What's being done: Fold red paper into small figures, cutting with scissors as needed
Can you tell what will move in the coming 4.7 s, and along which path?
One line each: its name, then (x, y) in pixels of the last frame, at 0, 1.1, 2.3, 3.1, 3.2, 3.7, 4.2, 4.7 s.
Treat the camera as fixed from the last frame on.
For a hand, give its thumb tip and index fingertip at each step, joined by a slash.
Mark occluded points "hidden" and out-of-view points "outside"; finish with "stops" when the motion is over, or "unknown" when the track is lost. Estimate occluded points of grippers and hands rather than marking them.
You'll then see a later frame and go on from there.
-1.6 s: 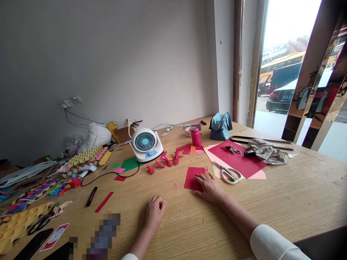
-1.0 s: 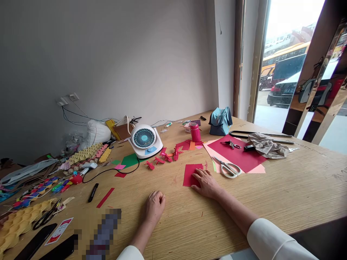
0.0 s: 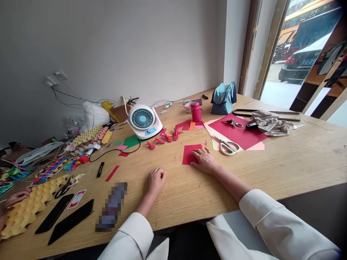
red paper sheet: (192, 155) (187, 165) (187, 163) (187, 161) (188, 159) (195, 150) stops
left hand: (164, 172)/(163, 177) (182, 175)/(182, 166) (182, 175)/(183, 166) (185, 171)/(184, 161) (185, 170)/(183, 160) (184, 166)/(183, 158) (181, 162)/(183, 158) (179, 162)/(182, 160)
right hand: (191, 163)/(191, 153) (193, 158)/(191, 153) (187, 153)/(189, 152) (187, 155)/(187, 155) (189, 154)/(189, 154) (197, 147)/(198, 148) (199, 146)/(199, 146) (199, 145)/(198, 146)

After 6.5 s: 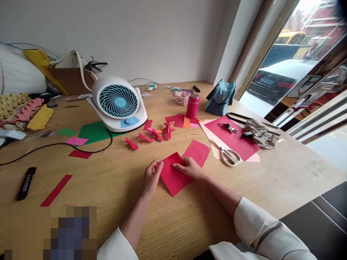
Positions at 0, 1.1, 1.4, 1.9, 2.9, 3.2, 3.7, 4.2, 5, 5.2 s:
red paper sheet: (175, 173) (168, 177) (166, 172) (162, 162) (161, 158) (168, 158) (173, 159) stops
red paper sheet: (196, 153) (196, 153) (196, 153) (195, 154) (179, 166) (176, 170) stops
left hand: (163, 161)/(165, 163) (160, 166)/(163, 166) (156, 164)/(159, 163) (151, 165)/(151, 152) (150, 161)/(150, 153) (156, 162)/(159, 155) (161, 166)/(164, 155) (157, 165)/(165, 155) (163, 164)/(165, 154) (162, 164)/(164, 154)
right hand: (173, 164)/(178, 168) (176, 174)/(172, 175) (184, 159)/(180, 155) (198, 151)/(204, 147) (185, 163)/(186, 153) (187, 160)/(185, 159) (188, 167)/(183, 154) (190, 166)/(183, 152) (190, 165)/(183, 152) (189, 163)/(184, 151)

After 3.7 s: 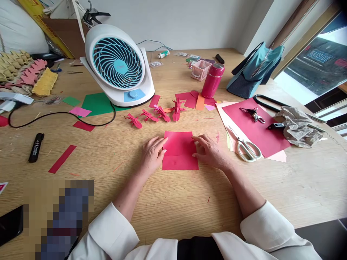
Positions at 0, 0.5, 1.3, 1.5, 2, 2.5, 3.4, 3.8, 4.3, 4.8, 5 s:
left hand: (165, 149)/(169, 138) (160, 148)/(170, 138) (167, 148)/(170, 137) (166, 147)/(169, 136) (161, 142)/(162, 135) (160, 142)/(159, 141) (163, 145)/(161, 148) (164, 144)/(162, 145) (162, 143)/(157, 148) (164, 145)/(164, 144) (165, 147)/(163, 146)
right hand: (194, 154)/(190, 139) (197, 155)/(191, 138) (197, 153)/(191, 137) (197, 150)/(192, 136) (195, 148)/(192, 137) (188, 153)/(186, 147) (197, 147)/(190, 145) (191, 146)/(190, 146) (192, 144)/(193, 147) (192, 143)/(191, 145) (191, 147)/(188, 145)

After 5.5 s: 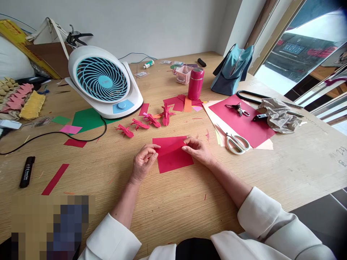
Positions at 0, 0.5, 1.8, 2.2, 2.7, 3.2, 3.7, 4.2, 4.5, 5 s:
red paper sheet: (170, 146) (172, 152) (169, 153) (169, 154) (169, 157) stops
left hand: (157, 153)/(156, 158) (161, 157)/(161, 161) (163, 154)/(160, 158) (163, 155)/(161, 157) (164, 154)/(160, 159) (164, 154)/(161, 159) (167, 155)/(164, 159) (166, 155)/(164, 153) (167, 155)/(162, 145) (167, 156)/(162, 143)
right hand: (183, 148)/(184, 148) (182, 148)/(184, 151) (179, 150)/(181, 151) (178, 150)/(183, 153) (178, 152)/(183, 154) (178, 152)/(180, 148) (176, 154)/(179, 155) stops

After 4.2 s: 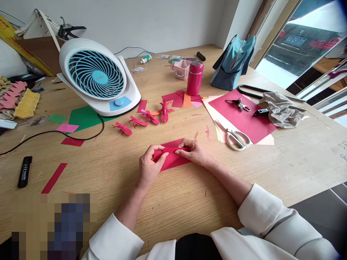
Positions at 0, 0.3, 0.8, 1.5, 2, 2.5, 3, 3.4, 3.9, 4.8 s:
red paper sheet: (169, 156) (169, 156) (169, 156) (169, 153) (169, 154) (167, 157) (172, 170) (171, 171) stops
left hand: (165, 153)/(163, 150) (166, 153)/(161, 142) (166, 153)/(161, 141) (165, 153)/(160, 142) (164, 151)/(159, 141) (164, 152)/(160, 153) (170, 164)/(165, 167) (170, 166)/(164, 172) (171, 168)/(163, 177) (170, 169)/(163, 177)
right hand: (175, 152)/(180, 152) (175, 150)/(179, 152) (175, 153)/(179, 151) (179, 149)/(182, 146) (179, 148)/(182, 148) (178, 150)/(182, 150) (185, 167)/(189, 167) (183, 171)/(187, 171) stops

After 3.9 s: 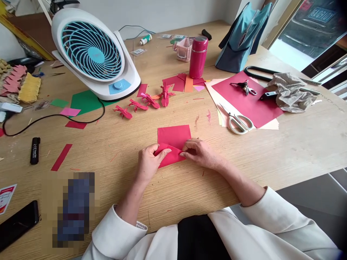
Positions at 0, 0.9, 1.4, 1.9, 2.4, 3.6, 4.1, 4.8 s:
left hand: (169, 149)/(161, 158) (169, 151)/(162, 158) (169, 154)/(162, 160) (168, 154)/(165, 151) (171, 159)/(174, 158) (177, 171)/(176, 157) (184, 179)/(179, 158) (188, 183)/(181, 160)
right hand: (180, 154)/(186, 156) (181, 152)/(186, 155) (180, 157)/(186, 158) (180, 157)/(177, 156) (181, 156)/(176, 153) (187, 157)/(175, 149) (185, 158)/(173, 152) (178, 157)/(169, 150)

